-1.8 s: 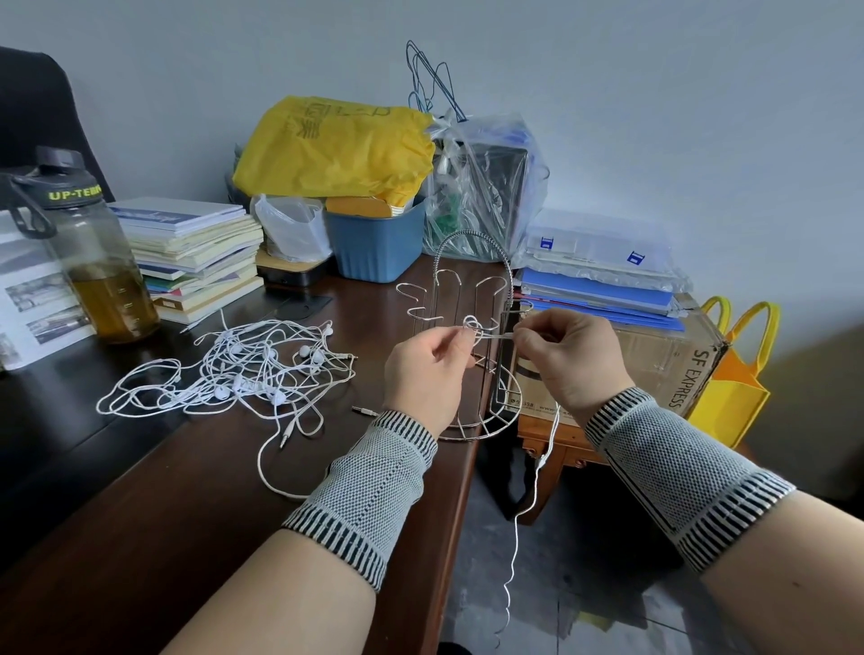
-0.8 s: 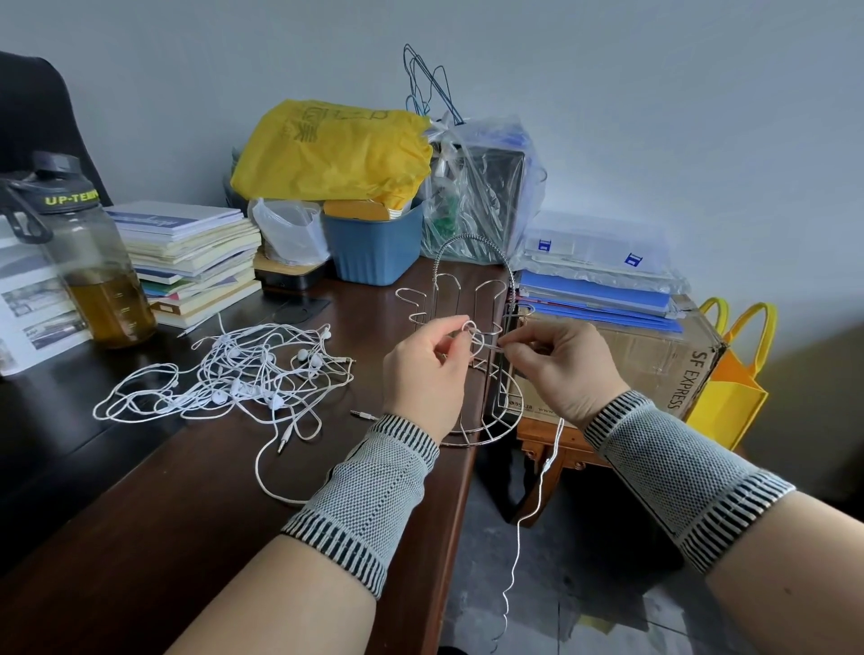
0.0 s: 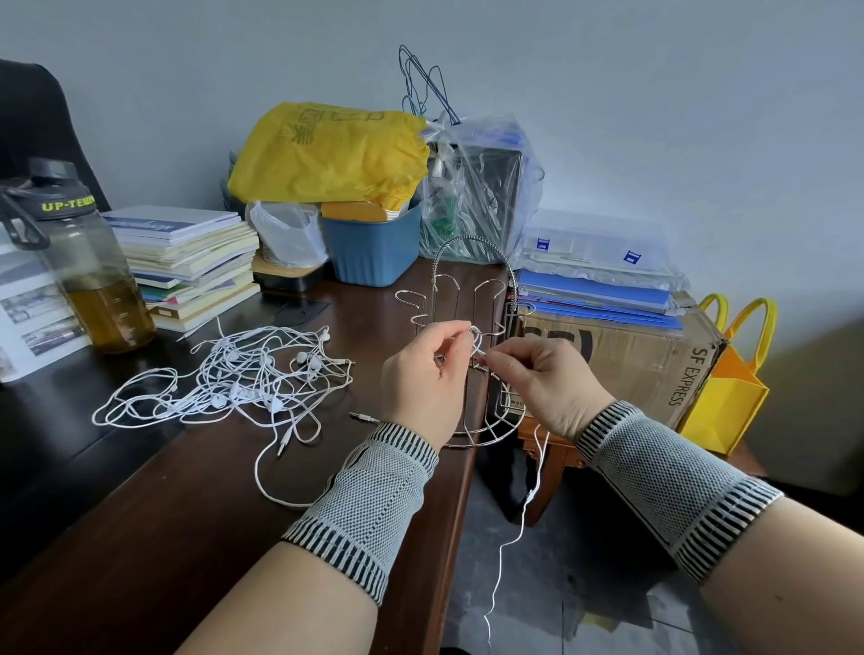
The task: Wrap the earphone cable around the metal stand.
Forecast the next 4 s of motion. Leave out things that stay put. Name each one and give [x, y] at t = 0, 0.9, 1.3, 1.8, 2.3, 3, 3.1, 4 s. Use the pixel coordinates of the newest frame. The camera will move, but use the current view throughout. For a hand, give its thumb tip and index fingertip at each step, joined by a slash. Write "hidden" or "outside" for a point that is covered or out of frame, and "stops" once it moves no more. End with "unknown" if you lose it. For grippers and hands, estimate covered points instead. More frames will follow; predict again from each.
white earphone cable: [479, 347] [485, 348] [487, 348] [487, 344] [491, 345] [493, 340] [486, 337] [479, 329]
left hand: [466, 331]/[469, 324] [477, 340]/[482, 336] [481, 339]/[481, 334] [481, 328]/[468, 316] [488, 336]/[488, 335] [486, 341]/[489, 344] [483, 336]/[486, 341] [471, 350]/[474, 350]
right hand: [488, 352]/[481, 367] [489, 353]/[483, 359] [492, 355]/[487, 363] [495, 354]/[489, 362] [495, 356]/[502, 376] [494, 289]/[511, 322] [480, 286]/[492, 319] [472, 345]/[457, 347]

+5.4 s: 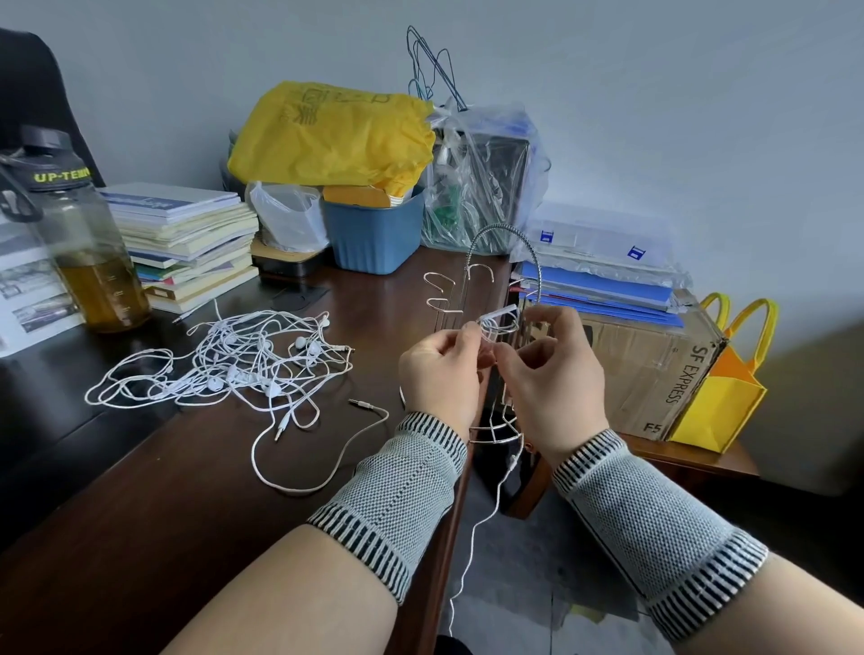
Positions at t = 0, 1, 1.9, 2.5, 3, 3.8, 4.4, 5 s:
white earphone cable: [495, 324] [504, 330] [511, 331] [493, 338] [484, 321] [497, 323] [488, 324] [473, 322]
metal wire stand with hooks: [490, 330] [498, 330] [498, 332] [473, 332] [474, 327] [478, 326] [473, 326] [463, 323]
left hand: [472, 322]/[490, 345] [485, 344]/[493, 324] [498, 340]/[494, 333] [482, 333]/[480, 331] [472, 336]/[474, 327] [477, 335]/[476, 323] [471, 334]/[468, 319] [460, 326]/[457, 318]
right hand: [495, 342]/[520, 317] [523, 345]/[517, 330] [574, 321]/[585, 343] [485, 282]/[484, 286] [484, 335]/[480, 347] [503, 329]/[507, 339] [497, 347]/[496, 356] [550, 371]/[556, 382]

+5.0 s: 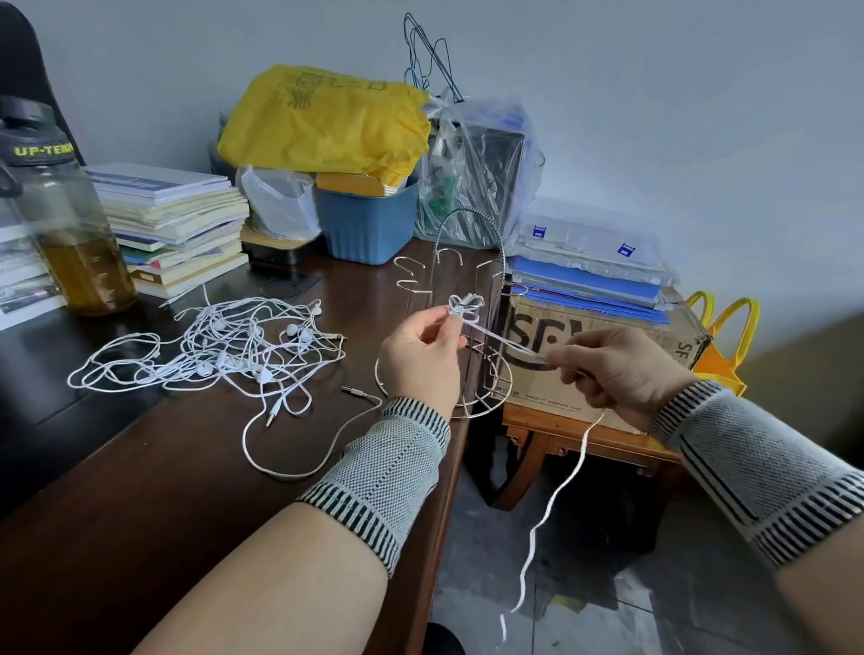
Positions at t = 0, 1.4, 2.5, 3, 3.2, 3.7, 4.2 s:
right hand: [543, 360]/[548, 372] [454, 316]/[467, 323] [568, 356]/[572, 369] [480, 259]/[488, 267] [458, 269]/[469, 274] [473, 336]/[472, 350] [488, 342]/[480, 315]

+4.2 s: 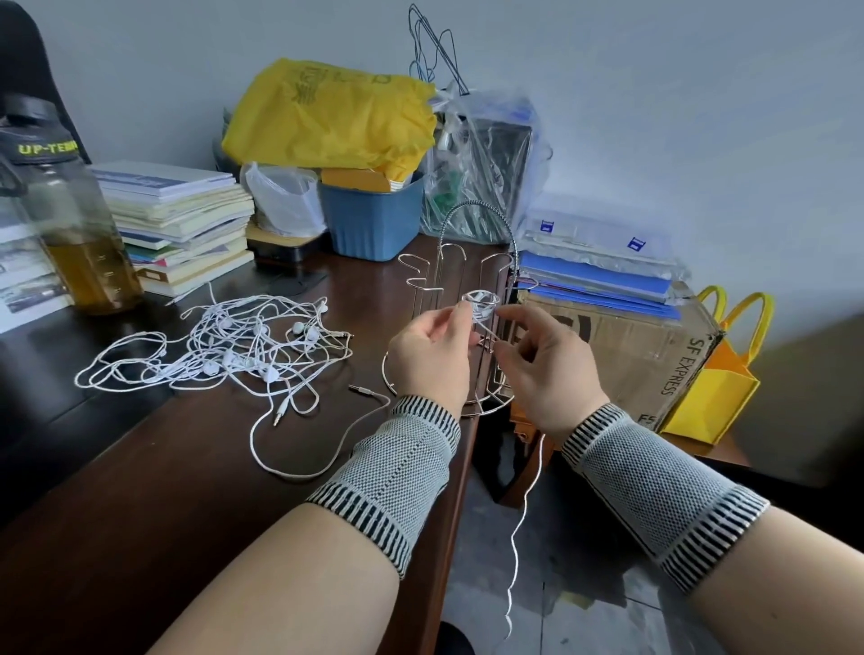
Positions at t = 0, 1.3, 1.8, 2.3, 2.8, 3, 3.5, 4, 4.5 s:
left hand: [465, 301]/[470, 314] [462, 311]/[461, 299] [462, 312]/[460, 303] [465, 312]/[464, 306] [462, 328]/[472, 317] [471, 311]/[467, 306] [489, 313]/[472, 310] [483, 319]/[470, 315] [483, 314]/[464, 313]
right hand: [498, 339]/[490, 312] [516, 338]/[510, 339] [540, 340]/[538, 353] [495, 259]/[506, 271] [464, 324]/[467, 331] [513, 322]/[506, 331] [507, 336]/[512, 352] [521, 297]/[536, 315] [508, 253]/[510, 253]

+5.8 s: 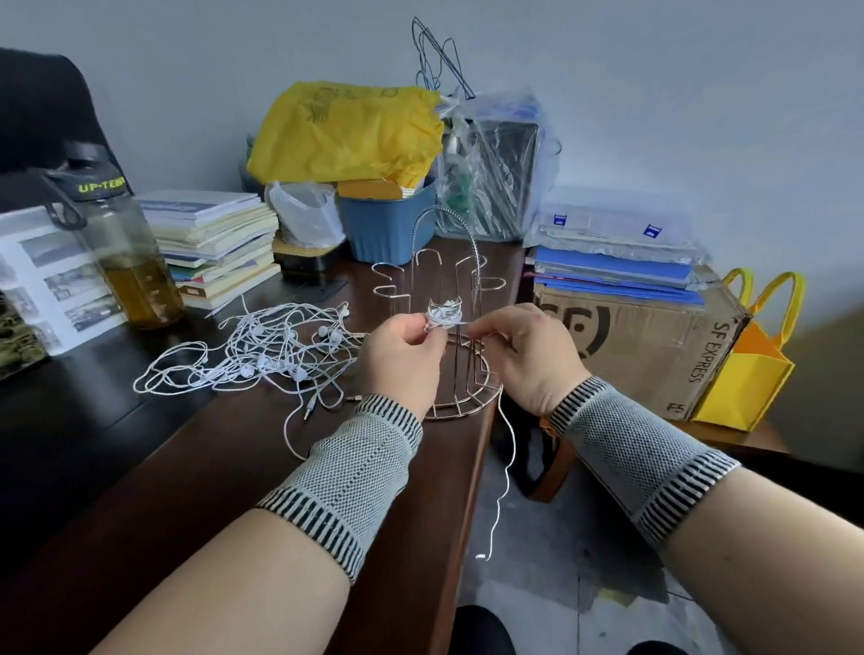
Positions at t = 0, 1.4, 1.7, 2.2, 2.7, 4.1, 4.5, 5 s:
white earphone cable: [445, 316] [443, 324] [438, 322] [429, 327] [424, 327] [441, 323] [454, 322] [453, 316]
left hand: [441, 326]/[434, 314] [441, 291]/[436, 306] [426, 264]/[412, 288] [398, 316]/[391, 324] [388, 338]/[392, 337] [418, 356]/[423, 355] [436, 316]/[442, 331] [448, 265]/[450, 297]
right hand: [490, 337]/[463, 332] [469, 319]/[470, 339] [473, 314]/[473, 336] [451, 320]/[458, 347] [445, 321]/[454, 347] [433, 342]/[439, 342] [460, 334]/[460, 342] [468, 313]/[458, 333]

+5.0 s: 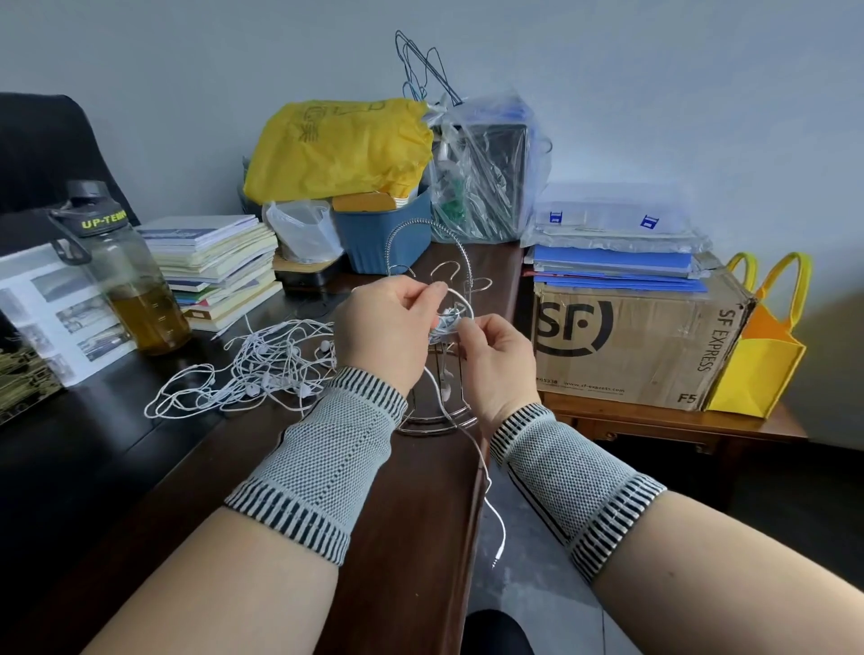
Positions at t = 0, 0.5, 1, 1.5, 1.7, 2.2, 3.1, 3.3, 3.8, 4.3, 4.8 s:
left hand: [438, 275]/[441, 307] [422, 299]/[415, 325] [412, 306]/[413, 347] [419, 339]/[414, 352] [421, 352]/[426, 347] [426, 351]/[442, 340] [424, 291]/[440, 328] [424, 301]/[421, 346] [427, 345]/[425, 372] [430, 341]/[434, 350] [422, 291]/[437, 310]
right hand: [462, 320]/[454, 340] [463, 311]/[459, 344] [466, 313]/[461, 348] [466, 331]/[465, 337] [453, 363]/[444, 342] [445, 346]/[443, 333] [478, 301]/[468, 335] [477, 301]/[469, 335] [462, 334]/[469, 331] [440, 337]/[437, 331] [465, 309]/[459, 323]

